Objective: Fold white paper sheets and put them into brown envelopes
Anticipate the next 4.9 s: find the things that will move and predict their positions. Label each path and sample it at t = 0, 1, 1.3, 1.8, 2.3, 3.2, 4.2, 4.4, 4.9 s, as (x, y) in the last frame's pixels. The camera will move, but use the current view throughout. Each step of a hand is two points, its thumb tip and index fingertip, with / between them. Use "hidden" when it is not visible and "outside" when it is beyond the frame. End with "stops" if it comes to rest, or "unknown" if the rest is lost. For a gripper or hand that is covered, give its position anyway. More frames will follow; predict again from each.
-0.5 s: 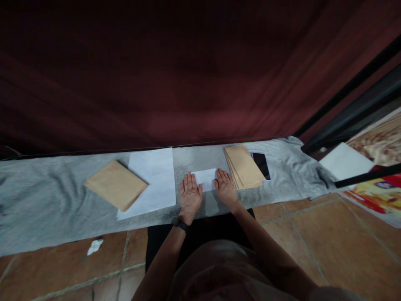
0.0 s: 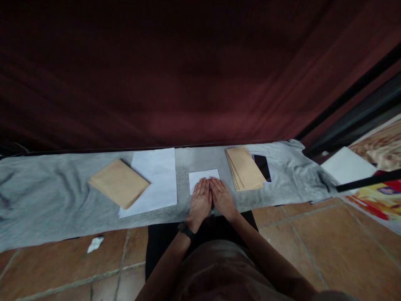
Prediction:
folded white paper: (204, 181) (204, 183) (205, 183) (205, 181) (205, 182) (206, 173) (206, 186) stops
left hand: (208, 193)/(208, 180) (207, 200)/(201, 185) (211, 203)/(210, 189) (205, 203)/(198, 189) (204, 203)/(197, 189) (205, 194)/(200, 182) (197, 189)/(196, 178) (196, 189)/(191, 176) (196, 191)/(197, 179)
right hand: (214, 191)/(210, 181) (219, 197)/(218, 184) (215, 200)/(212, 189) (220, 197)/(220, 185) (220, 189)/(219, 181) (223, 179)/(220, 177) (212, 196)/(206, 191) stops

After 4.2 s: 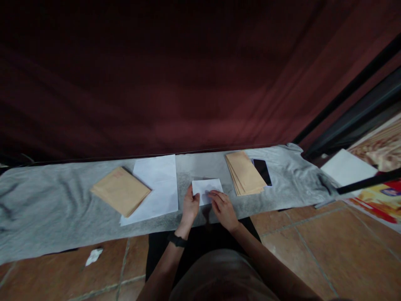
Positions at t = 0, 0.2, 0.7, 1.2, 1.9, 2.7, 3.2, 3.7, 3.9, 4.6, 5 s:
left hand: (198, 195)/(197, 184) (197, 195)/(192, 182) (197, 197)/(198, 185) (204, 207)/(207, 194) (204, 214)/(201, 198) (200, 213)/(195, 199) (205, 202)/(205, 188) (205, 199)/(198, 187) (205, 199)/(197, 187) (202, 200)/(198, 187) (203, 199)/(202, 186)
right hand: (213, 202)/(207, 196) (212, 202)/(205, 195) (212, 201)/(207, 194) (212, 201)/(206, 194) (211, 206)/(208, 195) (220, 204)/(219, 191) (208, 200)/(205, 189) (214, 195)/(213, 185) (217, 195)/(217, 184) (203, 197)/(200, 188) (205, 196)/(202, 187)

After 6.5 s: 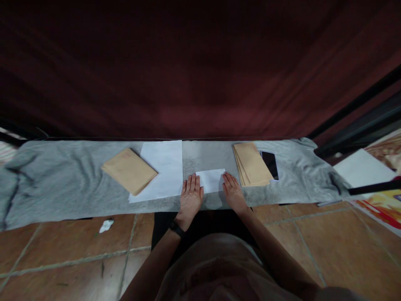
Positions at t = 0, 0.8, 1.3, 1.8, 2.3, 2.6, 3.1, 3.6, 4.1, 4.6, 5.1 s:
folded white paper: (211, 181) (211, 181) (212, 181) (215, 179) (214, 185) (211, 183) (212, 183) (212, 183) (212, 182) (212, 173) (212, 173)
left hand: (201, 188)/(199, 177) (198, 196)/(204, 188) (198, 195)/(206, 188) (202, 183)/(205, 181) (199, 184)/(198, 173) (198, 181)/(197, 171) (216, 190)/(211, 177) (207, 190)/(201, 177) (206, 193)/(204, 182) (206, 182)/(204, 174) (209, 185)/(206, 172)
right hand: (224, 186)/(222, 175) (227, 188)/(222, 178) (222, 192)/(221, 182) (228, 183)/(223, 179) (229, 176)/(226, 172) (222, 182)/(220, 172) (212, 191)/(208, 178) (219, 189)/(220, 177) (219, 193)/(219, 180) (220, 182)/(219, 172) (217, 182)/(216, 171)

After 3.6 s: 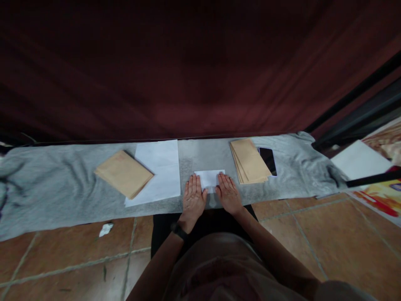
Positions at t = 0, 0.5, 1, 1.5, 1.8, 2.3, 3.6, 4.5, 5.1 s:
folded white paper: (210, 182) (210, 181) (209, 172) stops
left hand: (205, 190)/(198, 177) (204, 192)/(201, 181) (204, 182)/(202, 173) (207, 184)/(203, 171) (206, 184)/(197, 171) (206, 183)/(199, 170) (202, 178)/(197, 167) (134, 186)/(113, 186) (135, 188)/(111, 188)
right hand: (217, 188)/(218, 176) (217, 192)/(217, 179) (218, 180)/(216, 171) (215, 181)/(213, 170) (219, 180)/(220, 169) (222, 181)/(223, 170) (210, 181)/(208, 170) (211, 182)/(212, 171) (211, 182)/(212, 171)

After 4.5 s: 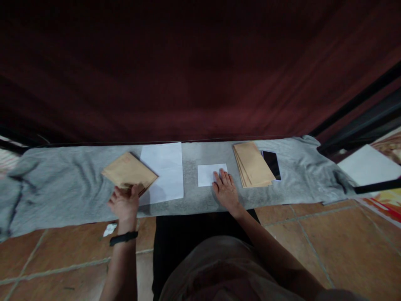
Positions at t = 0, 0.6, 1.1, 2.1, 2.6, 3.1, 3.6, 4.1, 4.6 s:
brown envelope: (130, 173) (129, 173) (143, 173) (175, 173) (168, 174) (185, 176) (193, 184) (199, 190) (199, 191)
right hand: (214, 185)/(216, 173) (215, 185)/(216, 173) (215, 185)/(215, 173) (212, 184)/(211, 175) (210, 187)/(206, 181) (211, 185)/(206, 185) (217, 186)/(215, 185) (222, 187)/(221, 187) (230, 186)/(226, 186)

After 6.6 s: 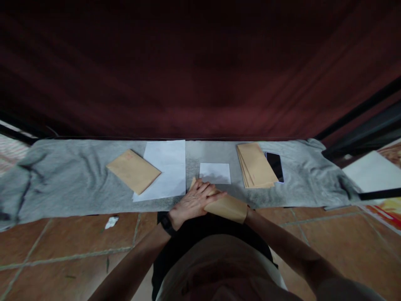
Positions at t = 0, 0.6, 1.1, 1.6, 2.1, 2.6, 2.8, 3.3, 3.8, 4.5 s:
folded white paper: (215, 173) (215, 173) (215, 173) (215, 173) (214, 173) (219, 168) (224, 164) (217, 177) (220, 179) (214, 181)
brown envelope: (219, 203) (220, 202) (218, 200) (204, 193) (178, 189) (177, 189) (178, 189) (177, 189) (179, 188) (196, 185)
left hand: (207, 209)/(225, 193) (210, 211)/(227, 194) (212, 210)/(228, 191) (199, 201)/(214, 182) (179, 197)/(177, 175) (179, 198)/(175, 175) (180, 197)/(176, 175) (180, 196)/(175, 175) (182, 195)/(179, 174) (197, 198)/(198, 173)

